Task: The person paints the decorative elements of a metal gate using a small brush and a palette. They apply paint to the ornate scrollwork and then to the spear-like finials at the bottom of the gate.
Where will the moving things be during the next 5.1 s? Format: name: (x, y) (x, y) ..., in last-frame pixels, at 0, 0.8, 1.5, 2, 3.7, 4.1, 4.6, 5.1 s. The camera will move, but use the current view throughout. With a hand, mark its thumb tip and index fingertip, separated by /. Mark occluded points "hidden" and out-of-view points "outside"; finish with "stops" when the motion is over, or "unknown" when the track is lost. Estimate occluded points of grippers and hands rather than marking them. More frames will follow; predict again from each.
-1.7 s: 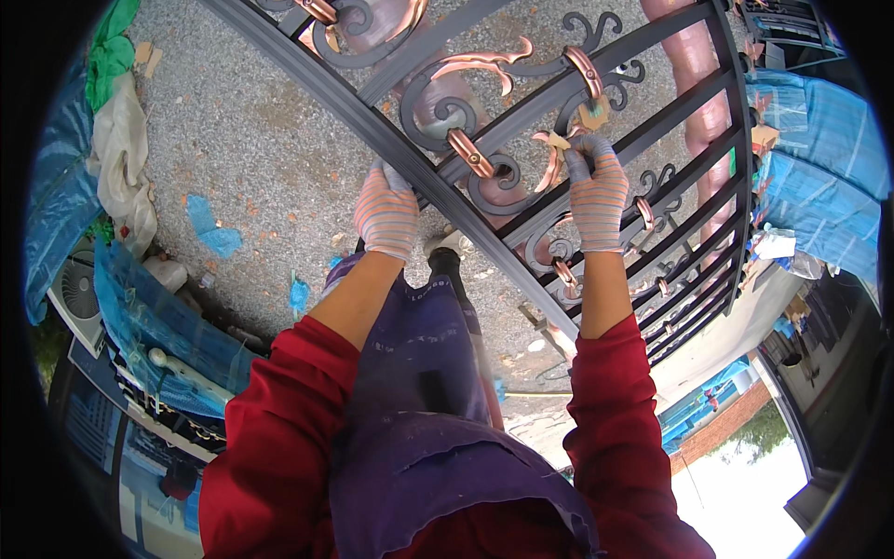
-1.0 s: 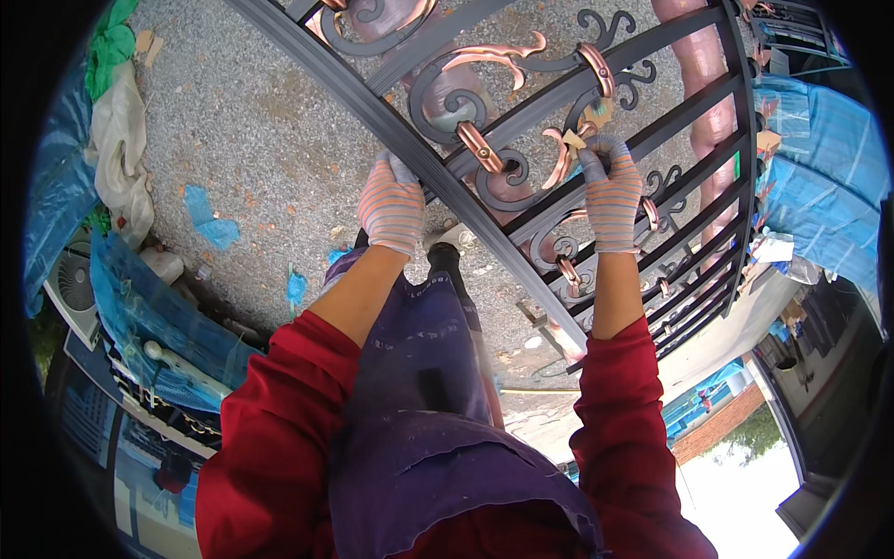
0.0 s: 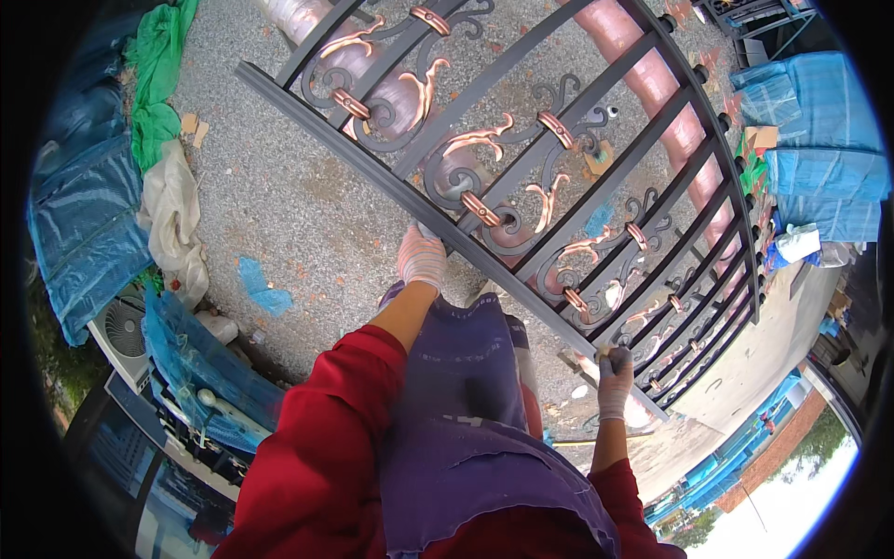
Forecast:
black metal gate panel with spear finials: (659, 210) (642, 207) (607, 186) (604, 186) (677, 150) (807, 104) (695, 169) (645, 210)
left hand: (429, 236)/(414, 224) (471, 217)/(471, 213) (621, 132)/(599, 98) (611, 148)/(591, 134) (876, 186)/(834, 155) unknown
right hand: (602, 357)/(609, 356) (651, 342)/(651, 335) (699, 272)/(704, 267) (686, 247)/(696, 243) (767, 302)/(768, 301) (866, 352)/(867, 351) (748, 341)/(752, 326) (631, 372)/(642, 357)

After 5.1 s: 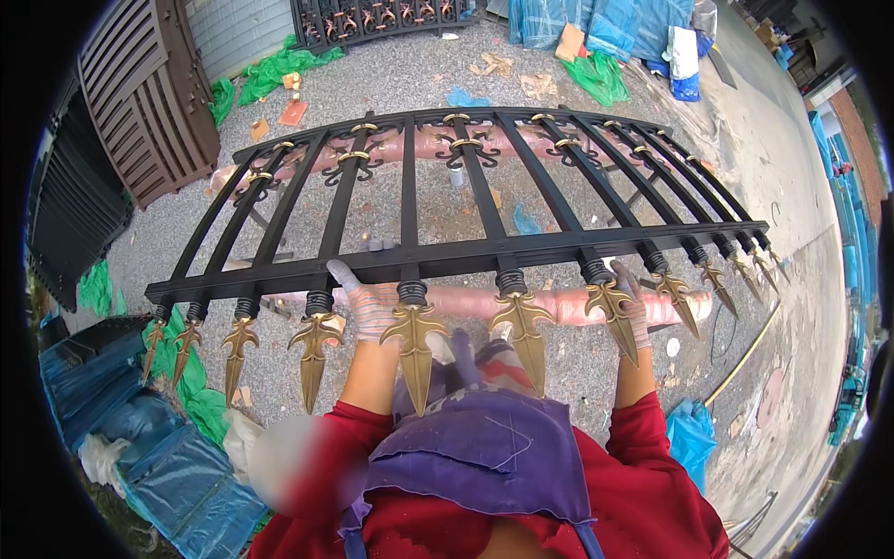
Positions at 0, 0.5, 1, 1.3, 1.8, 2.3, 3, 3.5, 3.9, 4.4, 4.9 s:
black metal gate panel with spear finials: (475, 182) (485, 192) (487, 203) (481, 199) (305, 243) stops
copper-painted cardboard palette: (326, 325) (326, 325) (326, 325) (326, 325) (326, 325) (326, 325) (326, 325) (326, 325) (326, 325) (341, 312) (264, 377)
copper-stained sponge dauber: (329, 309) (329, 309) (329, 309) (329, 309) (329, 309) (329, 309) (329, 309) (329, 309) (329, 309) (329, 309) (258, 357)
left hand: (326, 262)/(366, 246) (345, 281)/(377, 262) (401, 338)/(402, 341) (437, 360)/(423, 360) (435, 368)/(423, 368) (333, 450)/(339, 449) (305, 455)/(301, 455) (314, 468)/(303, 462) (302, 475)/(296, 468) (294, 472)/(291, 465) (282, 455)/(281, 454)
right hand: (612, 287)/(614, 265) (608, 343)/(590, 341) (551, 357)/(548, 355) (539, 362)/(537, 355) (551, 361)/(550, 358) (405, 413)/(407, 408) (312, 417)/(316, 412) (336, 406)/(341, 403) (347, 352)/(350, 352) (357, 328)/(359, 327) (292, 395)/(296, 391)

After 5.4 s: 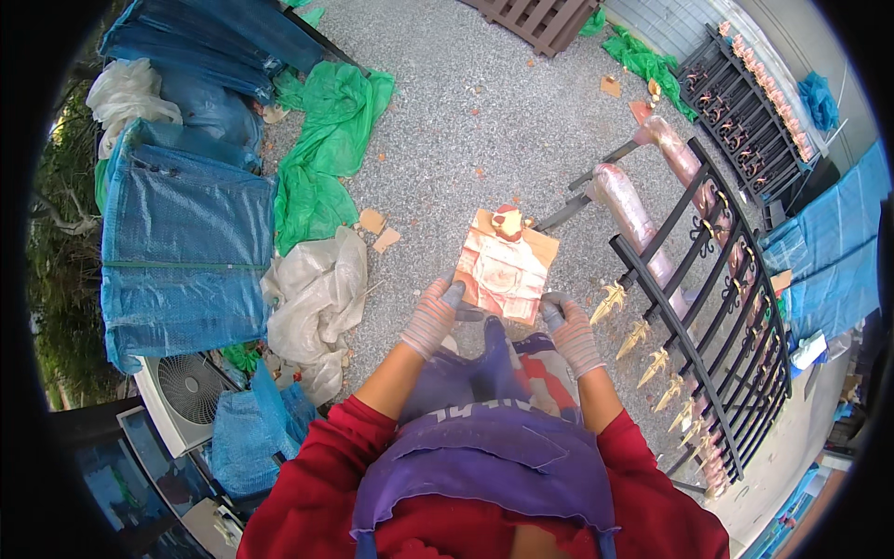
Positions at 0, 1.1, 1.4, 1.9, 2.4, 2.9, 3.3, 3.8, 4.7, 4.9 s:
copper-painted cardboard palette: (504, 267) (622, 241) (675, 256) (678, 230) (688, 213) (700, 223) (725, 213) (716, 219) (732, 225) (728, 238)
copper-stained sponge dauber: (507, 222) (688, 240) (697, 251) (720, 260) (726, 253) (725, 282) (726, 290) (730, 289) (723, 296) (720, 299)
left hand: (460, 286)/(462, 277) (576, 243)/(564, 228) (637, 248)/(636, 231) (648, 198)/(648, 193) (659, 170)/(653, 169) (674, 176)/(673, 179) (698, 176)/(698, 182) (688, 193)/(691, 194) (707, 200)/(709, 203) (697, 208)/(701, 199)
right hand: (547, 309)/(548, 300) (703, 250)/(683, 230) (701, 259)/(694, 242) (722, 266)/(720, 254) (725, 264)/(724, 257) (721, 292)/(719, 291) (723, 304)/(716, 299) (721, 308)/(712, 302) (715, 312)/(710, 306) (711, 311)/(705, 304)

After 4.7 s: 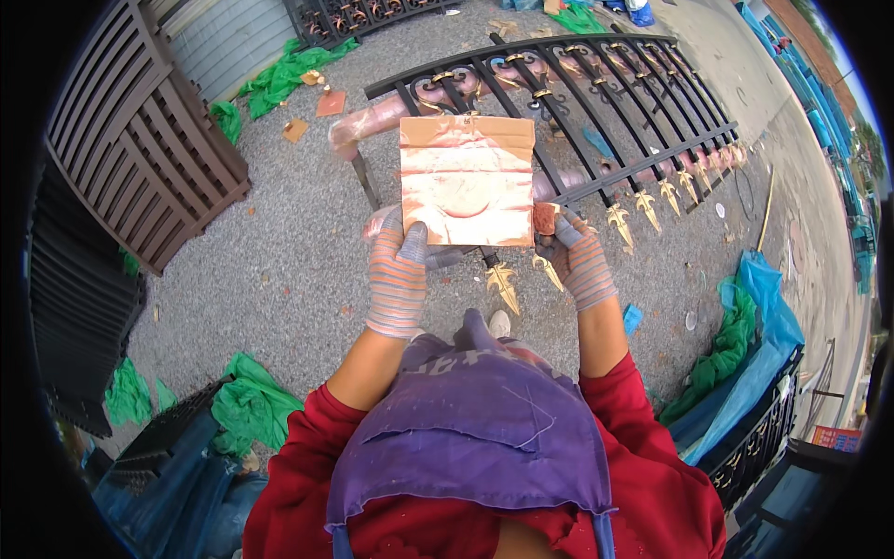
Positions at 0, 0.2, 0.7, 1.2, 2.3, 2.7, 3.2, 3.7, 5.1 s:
copper-stained sponge dauber: (545, 218) (547, 217) (545, 215) (545, 218) (542, 216) (547, 226) (533, 235) (542, 231) hidden
right hand: (559, 216)/(549, 210) (555, 217)/(545, 209) (556, 212)/(542, 212) (555, 215)/(541, 215) (558, 213)/(545, 211) (558, 233)/(545, 227) (535, 240)/(522, 237) (536, 238)/(522, 234) (525, 240)/(512, 242)

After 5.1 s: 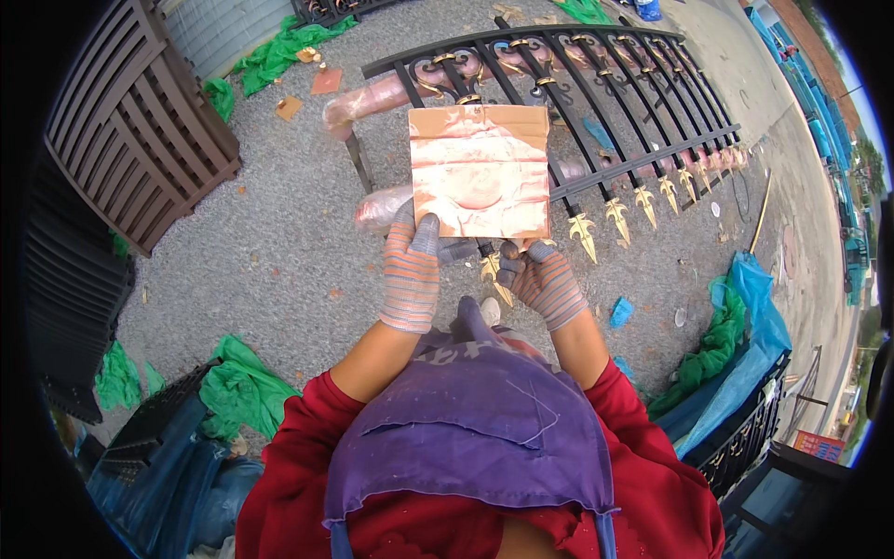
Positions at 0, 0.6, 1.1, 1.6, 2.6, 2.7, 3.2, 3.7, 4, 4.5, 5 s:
copper-painted cardboard palette: (479, 172) (458, 179) (429, 170) (392, 194) (415, 217) (416, 221) (423, 227) (429, 226) (432, 223) (426, 217) (420, 208)
copper-stained sponge dauber: hidden (536, 221) (495, 241) (479, 256) (501, 256) (499, 255) (503, 264) (501, 266) (499, 270) (500, 271) (491, 273)
left hand: (430, 218)/(432, 200) (413, 222)/(416, 215) (383, 226)/(387, 211) (354, 239)/(362, 222) (377, 253)/(382, 252) (377, 253)/(378, 253) (387, 256)/(388, 257) (387, 260)/(394, 249) (391, 256)/(397, 238) (385, 254)/(389, 233) (384, 247)/(392, 233)
right hand: (529, 235)/(514, 236) (528, 227)/(517, 229) (497, 245)/(482, 243) (488, 257)/(483, 251) (499, 260)/(492, 258) (498, 261)/(492, 259) (497, 275)/(492, 270) (495, 274)/(488, 273) (489, 276)/(483, 277) (496, 281)/(490, 277) (491, 280)/(481, 276)

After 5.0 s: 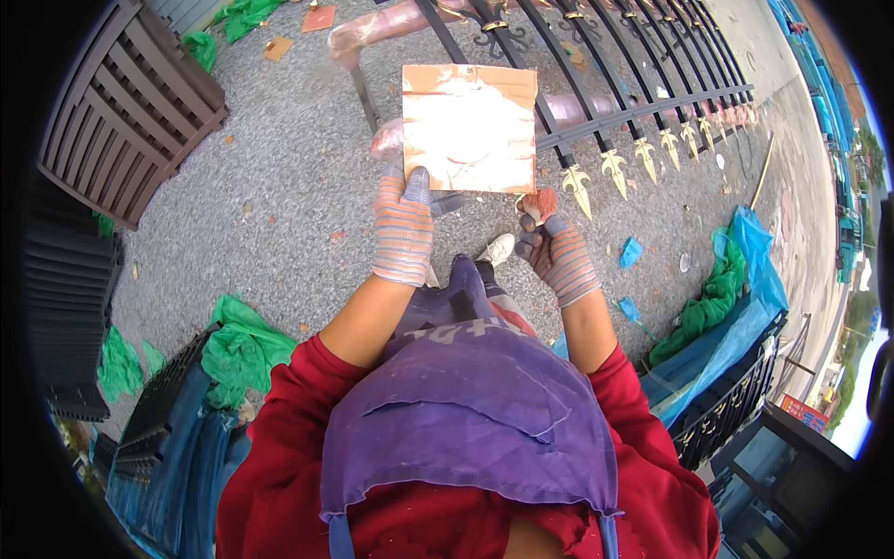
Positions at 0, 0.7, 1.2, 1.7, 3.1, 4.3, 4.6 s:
copper-painted cardboard palette: (469, 129) (508, 150) (476, 130) (491, 158) (413, 213) (424, 224) (427, 227)
copper-stained sponge dauber: (539, 204) (520, 216) (506, 225) (534, 184) (552, 210) (534, 197) (528, 199)
left hand: (427, 173)/(433, 158) (451, 181)/(453, 182) (432, 176)/(430, 162) (461, 203)/(461, 203) (395, 255)/(393, 245) (406, 264)/(400, 253) (407, 265)/(401, 262)
right hand: (540, 211)/(527, 207) (528, 214)/(524, 213) (523, 219)/(515, 221) (539, 201)/(549, 175) (555, 212)/(560, 203) (538, 204)/(540, 195) (531, 203)/(533, 195)

